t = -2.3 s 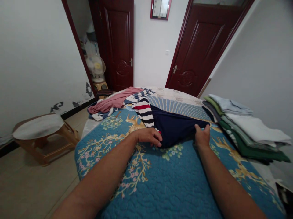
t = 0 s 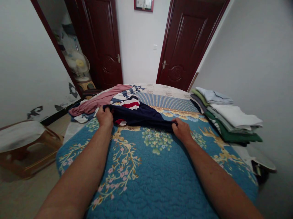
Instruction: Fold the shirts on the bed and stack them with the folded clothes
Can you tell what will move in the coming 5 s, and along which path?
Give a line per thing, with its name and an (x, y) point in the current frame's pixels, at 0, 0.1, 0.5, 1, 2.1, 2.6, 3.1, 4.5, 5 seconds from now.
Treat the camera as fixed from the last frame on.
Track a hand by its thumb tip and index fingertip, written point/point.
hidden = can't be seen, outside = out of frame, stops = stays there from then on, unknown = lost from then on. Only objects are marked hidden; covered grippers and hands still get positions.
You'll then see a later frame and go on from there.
navy shirt with red and white stripes: (140, 115) (140, 115) (143, 115) (145, 116) (143, 116) (146, 119) (149, 120) (145, 122) (148, 123)
right hand: (174, 124)/(172, 122) (174, 123)/(172, 123) (174, 121)/(172, 124) (174, 120)/(172, 119) (160, 127)/(161, 114) (175, 114)/(172, 113) (177, 112)/(175, 113) (157, 127)/(153, 124) (170, 116)/(168, 117)

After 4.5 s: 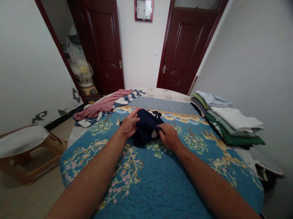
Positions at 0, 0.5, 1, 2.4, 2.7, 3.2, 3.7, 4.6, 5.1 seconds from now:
navy shirt with red and white stripes: (146, 126) (149, 126) (146, 127) (146, 127) (145, 127) (125, 121) (124, 120) (148, 125) (145, 124)
left hand: (141, 120)/(141, 108) (142, 122)/(142, 109) (142, 121)/(140, 108) (151, 122)/(148, 128) unknown
right hand: (158, 131)/(155, 127) (171, 119)/(169, 121) (156, 139)/(156, 125) (162, 132)/(155, 130) (158, 137)/(153, 129) (157, 127)/(156, 119) (156, 110)/(154, 111) (195, 121)/(195, 121) (193, 124)/(192, 120)

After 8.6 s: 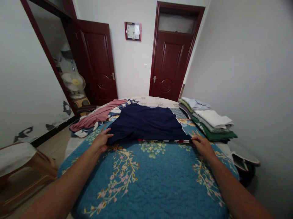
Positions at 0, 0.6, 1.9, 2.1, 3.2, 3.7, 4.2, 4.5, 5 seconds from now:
navy shirt with red and white stripes: (146, 123) (149, 130) (145, 130) (145, 129) (144, 131) (144, 131) (147, 134) (151, 132) (152, 131)
left hand: (115, 135)/(111, 127) (119, 147)/(115, 140) unknown
right hand: (193, 140)/(191, 140) (202, 144)/(201, 147) (184, 127)/(186, 128) (184, 127)/(186, 128) (180, 118)/(181, 120) (180, 118)/(181, 119) (178, 120)/(180, 121) (180, 123)/(182, 119) (181, 127)/(182, 124)

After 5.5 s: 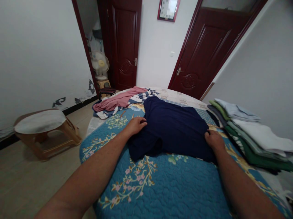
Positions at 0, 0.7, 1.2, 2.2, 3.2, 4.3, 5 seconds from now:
left hand: (146, 123)/(148, 122) (142, 123)/(135, 126) (144, 125)/(139, 126) (136, 117)/(131, 116) (145, 108)/(143, 107) (142, 140)/(148, 141) (140, 145)/(141, 144)
right hand: (207, 133)/(207, 131) (207, 133)/(207, 131) (207, 133)/(207, 131) (207, 133)/(206, 131) (206, 133)/(206, 131) (205, 138)/(205, 133) (226, 153)/(228, 160)

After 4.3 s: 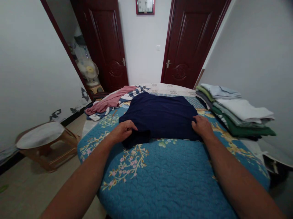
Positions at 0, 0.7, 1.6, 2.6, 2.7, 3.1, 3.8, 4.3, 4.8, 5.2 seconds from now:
navy shirt with red and white stripes: (157, 117) (157, 116) (161, 119) (163, 120) (163, 120) (162, 118) (160, 118) (162, 119) stops
left hand: (132, 133)/(138, 133) (132, 137)/(133, 137) (132, 138)/(133, 140) (147, 142)/(151, 135) (149, 144)/(152, 134) (140, 141)/(147, 137) (131, 141)/(133, 142) (127, 143)/(127, 146) (126, 147)/(127, 150) (124, 136)/(126, 137)
right hand: (193, 122)/(193, 118) (211, 131)/(214, 137) (219, 145)/(224, 149) (220, 129)/(218, 129) (211, 126)/(209, 125) (192, 133)/(188, 130) (190, 131)/(188, 128) (204, 129)/(204, 127) stops

